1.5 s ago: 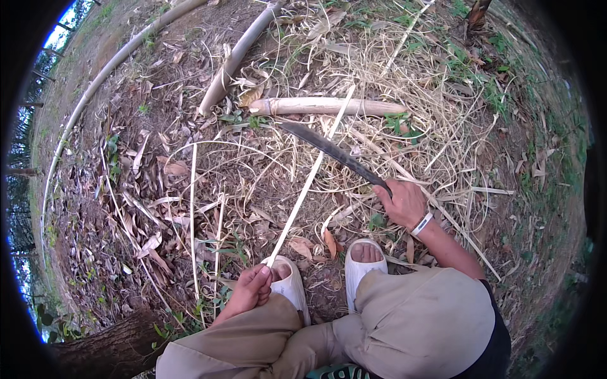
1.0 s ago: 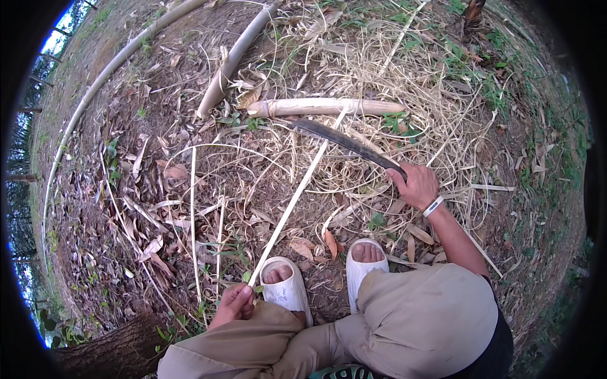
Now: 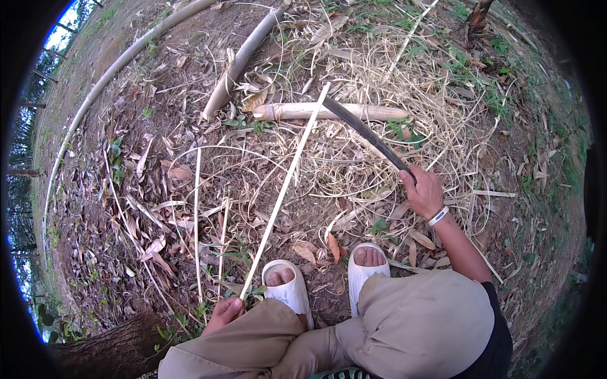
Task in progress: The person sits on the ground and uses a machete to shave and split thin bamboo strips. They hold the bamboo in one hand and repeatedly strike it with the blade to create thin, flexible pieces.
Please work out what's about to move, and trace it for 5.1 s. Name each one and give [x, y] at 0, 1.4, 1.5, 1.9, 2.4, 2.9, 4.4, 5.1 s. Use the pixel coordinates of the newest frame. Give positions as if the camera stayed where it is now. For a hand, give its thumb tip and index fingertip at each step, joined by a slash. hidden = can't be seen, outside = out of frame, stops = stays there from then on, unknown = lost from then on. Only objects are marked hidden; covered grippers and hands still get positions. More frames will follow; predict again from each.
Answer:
machete: [374, 138] [383, 190] [383, 190] [359, 175] [368, 172] [302, 216] [325, 243] [301, 228]
thin bamboo strip: [281, 196] [274, 180] [274, 180] [270, 185] [295, 169] [308, 165] [345, 196] [327, 174]
left hand: [239, 300]/[238, 318] [259, 235]/[264, 247] [259, 234]/[265, 245] [260, 231]/[267, 233] [273, 228]/[284, 227] [287, 220]/[296, 223] [296, 258]/[295, 273] [289, 240]/[298, 249]
right hand: [400, 172]/[411, 180] [451, 373]/[431, 355] [444, 334]/[429, 300] [385, 210]/[395, 199] [387, 211]/[395, 210] [340, 238]/[356, 232] [355, 250]/[378, 235] [338, 247]/[357, 239]

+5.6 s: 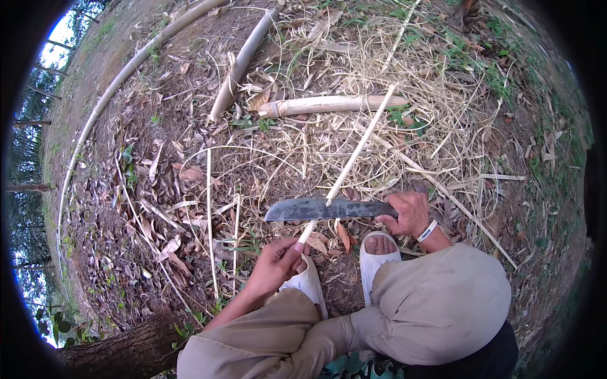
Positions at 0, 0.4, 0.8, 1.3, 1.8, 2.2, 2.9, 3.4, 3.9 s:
machete: [341, 209] [365, 158] [335, 192] [336, 191] [347, 180] [353, 166] [355, 154] [338, 216] [381, 138]
thin bamboo strip: [341, 177] [324, 170] [324, 180] [316, 179] [316, 185] [314, 182] [311, 184] [310, 189] [318, 182]
left hand: [300, 244]/[305, 255] [284, 239]/[292, 247] [293, 241]/[293, 253] [287, 245]/[290, 256] [283, 255]/[285, 268] [278, 257]/[281, 270] [273, 261]/[275, 275] [270, 269]/[271, 283] [267, 276]/[267, 290]
right hand: [378, 210]/[397, 204] [397, 194]/[406, 198] [363, 210]/[380, 210] [363, 214]/[381, 212] [372, 197]/[388, 196] [379, 182]/[395, 184] [379, 172]/[396, 174] [368, 217]/[384, 205] [403, 162]/[419, 166]

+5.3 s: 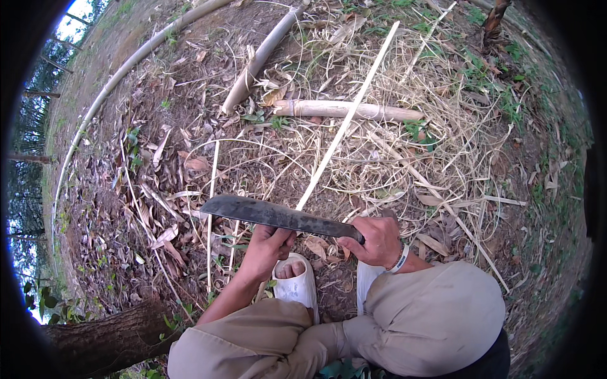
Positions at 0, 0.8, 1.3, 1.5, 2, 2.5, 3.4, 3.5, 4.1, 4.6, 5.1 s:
machete: [302, 222] [337, 225] [402, 149] [362, 203] [346, 185] [311, 210] [376, 145] [365, 155] [353, 202] [356, 164] [340, 186]
thin bamboo strip: [332, 149] [346, 175] [324, 184] [333, 192] [303, 166] [311, 156] [339, 181] [332, 171] [330, 181] [314, 166] [323, 160]
left hand: [291, 222]/[297, 229] [291, 241]/[287, 261] [275, 263]/[275, 275] [274, 271]/[272, 276] [270, 247]/[275, 265] [292, 226]/[296, 235] [296, 250]/[291, 262] [294, 250]/[288, 262] [280, 260]/[273, 268] [282, 228]/[290, 241] [286, 228]/[287, 249]
right hand: [339, 241]/[358, 235] [365, 233]/[390, 215] [423, 181]/[435, 189] [397, 204]/[415, 203] [377, 205]/[391, 212] [351, 234]/[369, 232] [391, 184]/[406, 189] [393, 183]/[407, 190] [384, 215]/[402, 209] [386, 204]/[398, 209] [371, 207]/[393, 200]

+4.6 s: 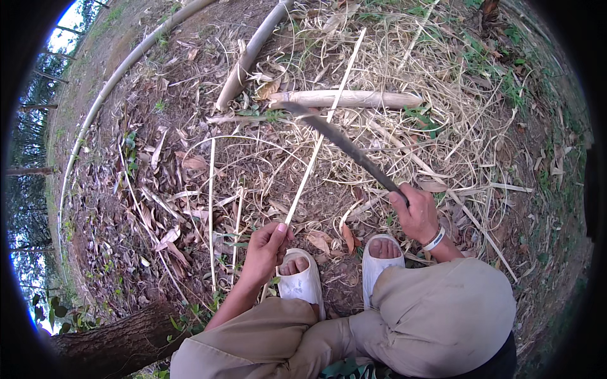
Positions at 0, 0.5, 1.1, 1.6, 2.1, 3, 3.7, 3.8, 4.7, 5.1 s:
machete: [357, 154] [341, 178] [346, 173] [358, 170] [431, 102] [415, 116] [357, 201] [385, 146] [366, 163] [387, 116]
thin bamboo strip: [313, 159] [321, 153] [334, 146] [335, 164] [271, 160] [335, 181] [325, 180] [325, 182] [312, 183] [315, 182]
left hand: [282, 225]/[292, 238] [286, 225]/[288, 246] [297, 217]/[305, 218] [287, 251]/[298, 236] [263, 244]/[269, 225] [295, 257]/[307, 251] [288, 248]/[290, 242] [286, 253]/[288, 244] [275, 262]/[276, 258] [273, 261]/[276, 259]
right hand: [390, 195]/[402, 200] [374, 198]/[397, 190] [386, 206]/[405, 208] [395, 186]/[412, 180] [441, 150]/[440, 168] [433, 155]/[438, 172] [385, 216]/[401, 214] [407, 175]/[418, 184] [395, 172]/[411, 168] [408, 146]/[421, 150]

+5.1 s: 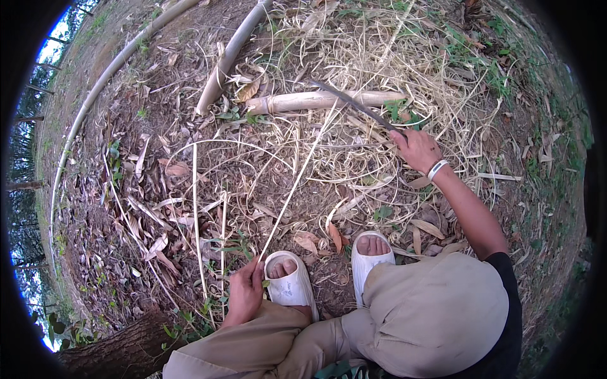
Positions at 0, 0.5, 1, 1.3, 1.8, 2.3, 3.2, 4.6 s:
machete: [368, 112] [349, 129] [354, 123] [339, 165] [310, 234] [315, 208] [312, 224] [307, 218]
thin bamboo strip: [297, 183] [287, 178] [296, 174] [294, 178] [296, 170] [291, 176] [289, 177] [285, 170]
left hand: [260, 265]/[262, 263] [260, 260]/[258, 255] [268, 258]/[269, 255] [265, 267]/[268, 265] [273, 256]/[273, 258] [270, 256]/[265, 261] [268, 257]/[264, 263] [276, 245]/[282, 252]
right hand: [390, 142]/[404, 145] [379, 150]/[395, 154] [379, 145]/[396, 154] [367, 175]/[384, 168] [341, 241]/[360, 228] [349, 217]/[364, 205] [343, 227]/[362, 215] [339, 234]/[358, 226]

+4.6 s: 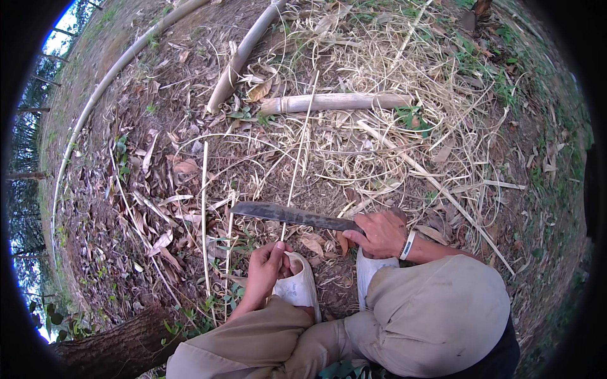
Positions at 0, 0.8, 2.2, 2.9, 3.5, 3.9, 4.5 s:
machete: [315, 220] [346, 139] [285, 16] outside [181, 37] [200, 32] [219, 4]
thin bamboo strip: [295, 171] [302, 176] hidden outside outside outside outside
left hand: [282, 245]/[288, 253] [284, 254]/[290, 264] [246, 57]/[245, 56] [215, 56]/[227, 52] [163, 62]/[179, 62] [173, 53]/[190, 58] [185, 50]/[207, 56]
right hand: [346, 237]/[365, 230] [377, 163]/[393, 167] [306, 87]/[320, 82] [249, 2]/[245, 35] [230, 65]/[275, 67] [248, 48]/[300, 58] [259, 33]/[313, 49]

